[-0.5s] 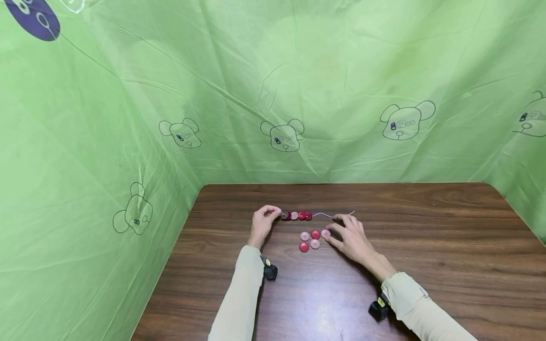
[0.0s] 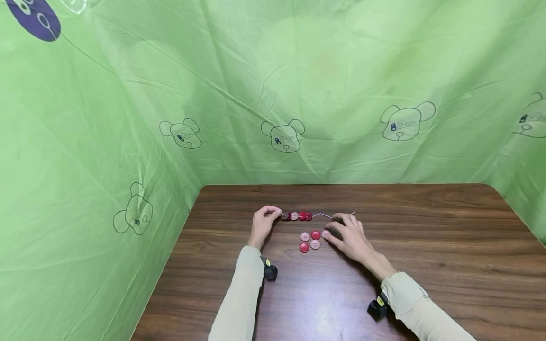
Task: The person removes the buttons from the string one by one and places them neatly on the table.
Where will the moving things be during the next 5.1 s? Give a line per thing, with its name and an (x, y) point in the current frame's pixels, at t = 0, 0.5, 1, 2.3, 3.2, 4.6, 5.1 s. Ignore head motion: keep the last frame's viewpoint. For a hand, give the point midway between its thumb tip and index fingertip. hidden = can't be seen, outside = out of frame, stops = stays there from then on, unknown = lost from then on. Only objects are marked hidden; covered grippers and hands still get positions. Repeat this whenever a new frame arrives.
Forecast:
purple button: (309, 217) (309, 217) (309, 217) (314, 217) (323, 216) (338, 215) (345, 214)
thin white string: (323, 214) (317, 215) (315, 214) (310, 217) (316, 217) (321, 216) (322, 216)
right hand: (325, 233) (318, 224) (310, 218) (314, 218) (322, 219) (338, 216) (345, 216)

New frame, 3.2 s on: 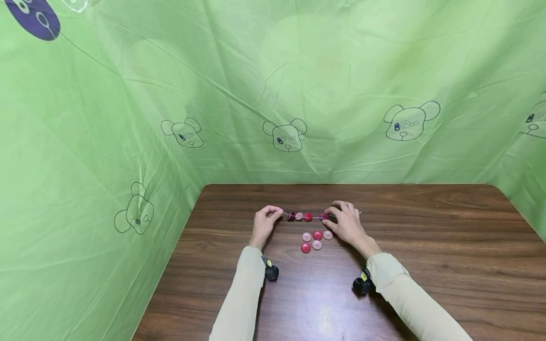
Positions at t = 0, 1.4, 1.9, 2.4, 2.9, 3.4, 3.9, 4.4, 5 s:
purple button: (325, 217) (340, 216) (347, 215) (354, 215) (359, 215) (363, 215) (368, 214) (371, 215) (344, 229)
right hand: (324, 219) (341, 217) (347, 216) (354, 216) (359, 215) (364, 215) (369, 214) (372, 216) (345, 231)

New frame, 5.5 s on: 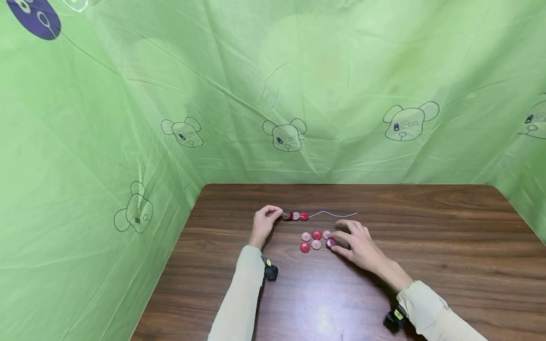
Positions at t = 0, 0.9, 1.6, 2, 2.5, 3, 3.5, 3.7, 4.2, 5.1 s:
red button: (305, 217) (305, 217) (305, 217) (305, 217) (306, 215) (310, 215) (316, 214) (319, 214) (324, 214) (335, 214)
thin white string: (324, 211) (323, 211) (316, 215) (313, 215) (347, 215) (304, 216) (307, 216) (309, 216) (313, 215) (318, 216)
right hand: (330, 244) (327, 239) (310, 216) (304, 217) (303, 218) (309, 217) (315, 216) (317, 216) (323, 215) (333, 215)

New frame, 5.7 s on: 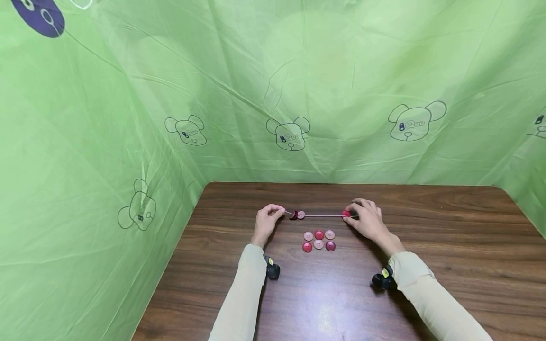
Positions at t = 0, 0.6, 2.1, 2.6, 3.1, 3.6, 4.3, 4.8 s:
red button: (346, 214) (354, 214) (368, 219) (346, 232) (340, 236) hidden hidden hidden
thin white string: (323, 215) (325, 215) (325, 217) (324, 218) (324, 217) (319, 215) (307, 214) (345, 218)
right hand: (345, 216) (354, 215) (368, 220) (345, 233) (341, 237) (325, 226) (302, 218) (298, 218)

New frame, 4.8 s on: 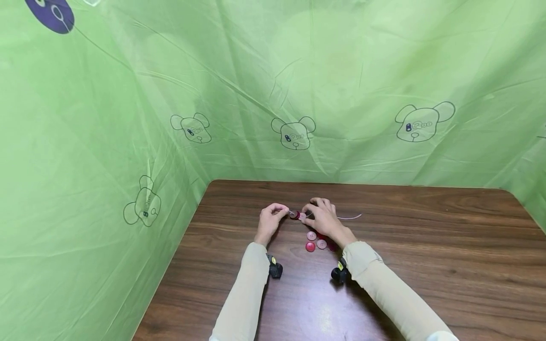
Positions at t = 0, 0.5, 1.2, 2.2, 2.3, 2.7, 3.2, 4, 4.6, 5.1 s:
pink button: (303, 217) (304, 217) (312, 216) (335, 213) (337, 213) (346, 212) (353, 214) (364, 214) (371, 216) (375, 217)
thin white string: (349, 218) (349, 219) (306, 215) (320, 213) (320, 213) (324, 212) (326, 213) (327, 214) stops
right hand: (302, 218) (302, 218) (311, 216) (335, 213) (337, 213) (345, 213) (354, 213) (365, 214) (372, 216) (376, 217)

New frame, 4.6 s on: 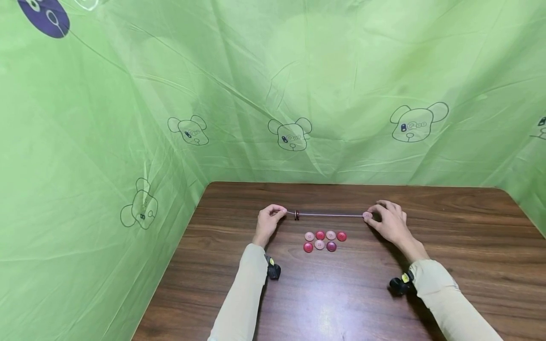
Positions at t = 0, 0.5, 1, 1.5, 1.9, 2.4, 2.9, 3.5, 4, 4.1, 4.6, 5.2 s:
pink button: (368, 216) (372, 217) (378, 219) (366, 227) (349, 242) (344, 248) hidden hidden hidden hidden hidden hidden
dark maroon button: (298, 215) (298, 215) (298, 215) (298, 215) (298, 215) (298, 215) (298, 215) (298, 215) (297, 214) (297, 214) (299, 214) (310, 214)
thin white string: (326, 215) (327, 216) (320, 219) (320, 219) (320, 219) (319, 218) (319, 218) (305, 217) (342, 219) (341, 219) (342, 219) (301, 214)
right hand: (369, 216) (373, 217) (379, 219) (366, 228) (347, 244) (344, 248) (328, 233) (302, 219) (295, 216) (294, 217) (297, 216) (306, 214)

